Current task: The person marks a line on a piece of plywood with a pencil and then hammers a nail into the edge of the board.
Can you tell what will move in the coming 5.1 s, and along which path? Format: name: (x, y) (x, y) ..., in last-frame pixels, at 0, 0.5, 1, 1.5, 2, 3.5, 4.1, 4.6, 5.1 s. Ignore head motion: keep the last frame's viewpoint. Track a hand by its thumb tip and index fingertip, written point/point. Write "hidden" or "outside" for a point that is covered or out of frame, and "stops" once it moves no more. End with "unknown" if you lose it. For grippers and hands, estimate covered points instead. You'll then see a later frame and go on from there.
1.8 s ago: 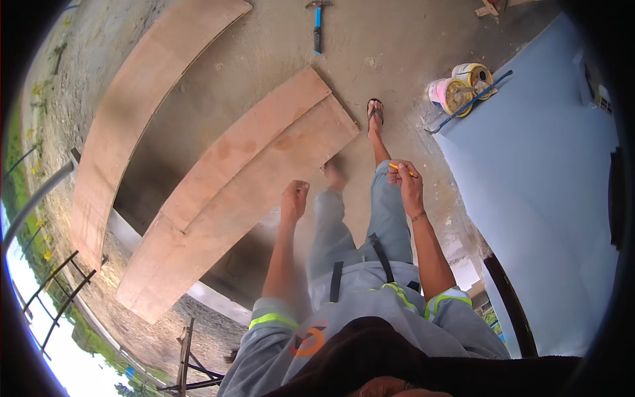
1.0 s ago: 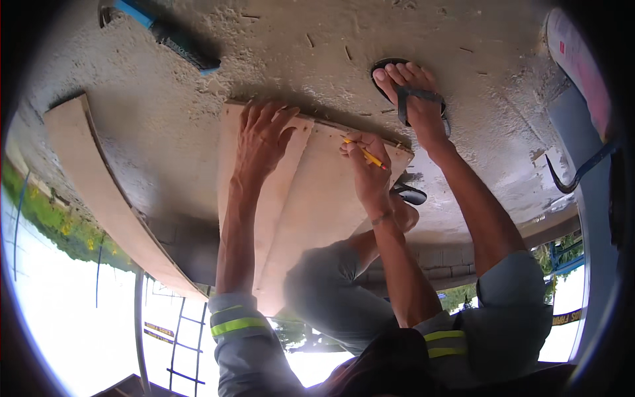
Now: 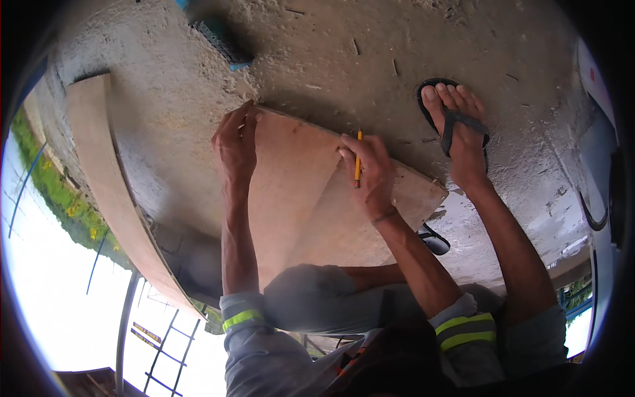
yellow pencil: (358, 159) (355, 160) (361, 162) (385, 144) (384, 127) (377, 143) (377, 149) stops
short narrow plywood panel: (281, 198) (279, 196) (279, 193) (260, 244) (264, 256) (259, 256) (259, 246) (265, 240) (267, 237)
left hand: (255, 113)/(250, 101) (248, 116)/(245, 108) (248, 134)/(242, 122) (238, 215)/(229, 212) (233, 246)/(231, 250) (234, 250)/(231, 248) (235, 245)/(232, 240) stops
right hand: (348, 150)/(348, 138) (345, 152)/(346, 141) (348, 158)/(348, 144) (363, 138)/(367, 124) (356, 128)/(367, 113) (354, 141)/(361, 121) (357, 150)/(360, 126) stops

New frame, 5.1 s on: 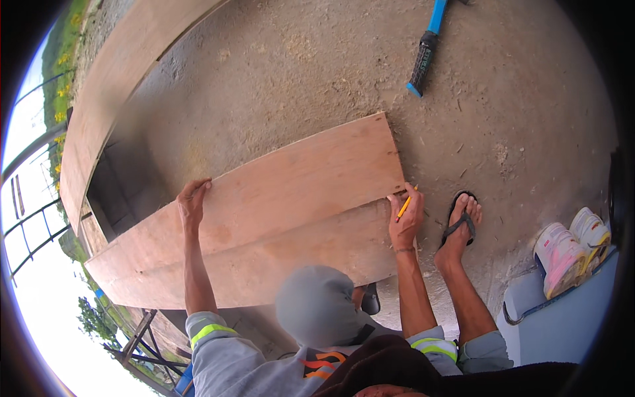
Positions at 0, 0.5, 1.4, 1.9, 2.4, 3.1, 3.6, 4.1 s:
short narrow plywood panel: (258, 203) (263, 203) (282, 185) (294, 187) (270, 189) (290, 189) (280, 188) (279, 185)
left hand: (207, 185)/(208, 181) (205, 183)/(206, 179) (195, 181)/(194, 176) (271, 144)/(269, 135) (361, 122)/(361, 112) (374, 147)/(356, 113) stops
right hand: (392, 196)/(408, 185) (390, 196)/(406, 187) (381, 194)/(399, 188) (383, 195)/(400, 186) (385, 196)/(401, 188) (396, 196)/(410, 185) (398, 181)/(400, 181) (399, 178)/(401, 180)

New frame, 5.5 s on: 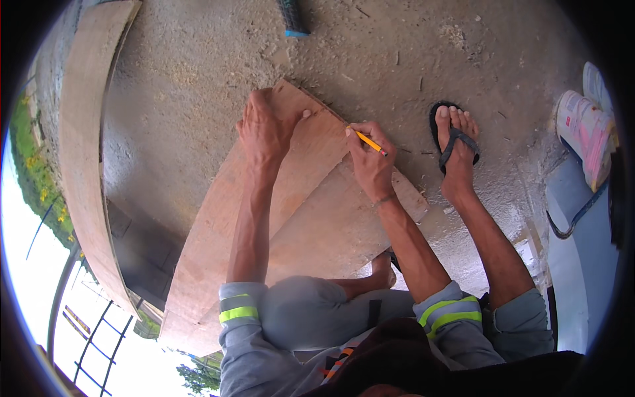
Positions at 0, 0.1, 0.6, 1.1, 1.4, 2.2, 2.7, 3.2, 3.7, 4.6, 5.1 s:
yellow pencil: (368, 142) (367, 142) (404, 142) (360, 142) (363, 131) (369, 105) (371, 123) (383, 121) (385, 129) (377, 154) (394, 131)
short narrow plywood panel: (234, 208) (235, 209) (238, 218) (205, 261) (211, 261) (222, 244) (229, 237) (231, 237) (238, 224) (242, 215) (229, 246)
left hand: (307, 113)/(268, 95) (306, 113)/(268, 95) (299, 114)/(259, 89) (222, 285)/(207, 290) (227, 293)/(216, 298) (217, 292)/(216, 293) (216, 297)/(220, 290) (219, 295)/(221, 291) (196, 257)/(183, 261) (288, 94)/(285, 85) (245, 145)/(235, 127)
right hand: (351, 130)/(355, 131) (349, 130)/(353, 132) (385, 126)/(383, 118) (346, 142)/(347, 130) (357, 129)/(355, 112) (355, 107)/(359, 93) (358, 117)/(359, 109) (368, 113)/(370, 106) (371, 122)/(371, 117) (370, 145)/(367, 129) (379, 118)/(382, 101)

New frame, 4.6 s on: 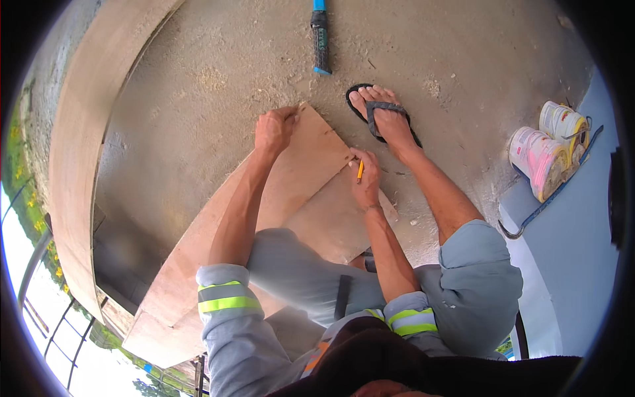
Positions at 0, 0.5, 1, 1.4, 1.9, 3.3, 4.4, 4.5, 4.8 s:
yellow pencil: (360, 171) (374, 154) (381, 138) hidden hidden (171, 324) (164, 277) (163, 279) (140, 292)
short narrow plywood panel: (243, 213) (217, 247) (206, 262) (206, 261) (186, 261) (190, 262) (184, 297) (184, 298) (179, 296)
left hand: (297, 116)/(293, 108) (254, 152)/(247, 136) (167, 269)/(162, 268) (165, 278)/(154, 281) (181, 301)/(168, 309) (180, 297)/(165, 307) (187, 304)/(178, 309) stops
right hand: (355, 164)/(354, 151) (363, 143)/(366, 130) (358, 95)/(366, 71) (357, 112)/(364, 85) (356, 118)/(355, 87) (175, 322)/(166, 306) (164, 283)/(160, 274) (164, 285)/(161, 276) (145, 298)/(144, 292)

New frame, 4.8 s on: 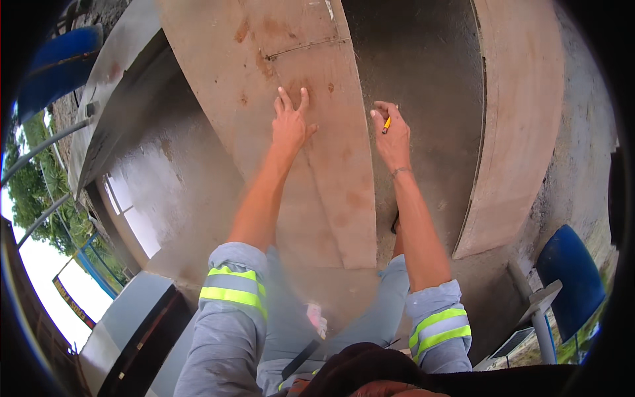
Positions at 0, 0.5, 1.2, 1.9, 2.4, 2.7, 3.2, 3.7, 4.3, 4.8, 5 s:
yellow pencil: (387, 123) (366, 44) (330, 54) hidden hidden hidden (388, 60) (368, 56) (378, 52) stops
short narrow plywood panel: (335, 149) (327, 134) (313, 133) (317, 128) (313, 128) (316, 130) (324, 129) stops
left hand: (315, 130)/(306, 90) (315, 125)/(308, 91) (310, 123)/(305, 94) (310, 124)/(309, 95) (311, 124)/(309, 94) (311, 123)/(309, 95) (303, 111)/(299, 90) (274, 66)/(271, 66) (280, 64)/(278, 66) stops
right hand: (374, 113)/(379, 105) (351, 45)/(355, 38) (306, 39)/(313, 32) (292, 46)/(297, 45) (291, 41)/(299, 42) (291, 42)/(299, 42) (366, 46)/(366, 46) stops

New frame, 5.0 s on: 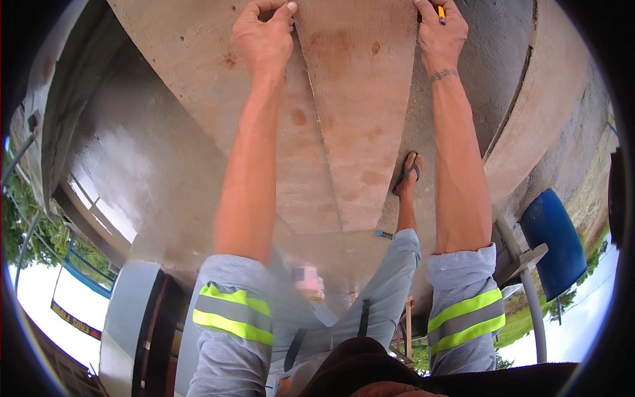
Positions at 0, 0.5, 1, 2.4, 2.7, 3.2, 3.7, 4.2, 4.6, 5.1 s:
yellow pencil: (442, 14) (424, 18) (446, 147) (368, 205) (368, 204) (337, 228) (336, 227) (335, 226) (336, 225) hidden
short narrow plywood panel: (362, 107) (367, 119) (363, 115) (357, 184) (359, 192) (350, 186) (352, 187) (351, 184) (345, 160) (334, 128)
left hand: (293, 5)/(284, 4) outside (380, 3)/outside (386, 137)/(402, 136) (371, 185)/(383, 183) stops
right hand: outside/(420, 1) (412, 5)/outside (444, 143)/(443, 141) (364, 201)/(379, 201) (367, 202)/(380, 205) (339, 222)/(340, 224) (334, 224)/(342, 228) (336, 223)/(339, 225) (340, 221)/(339, 222) (346, 222)/(339, 219)

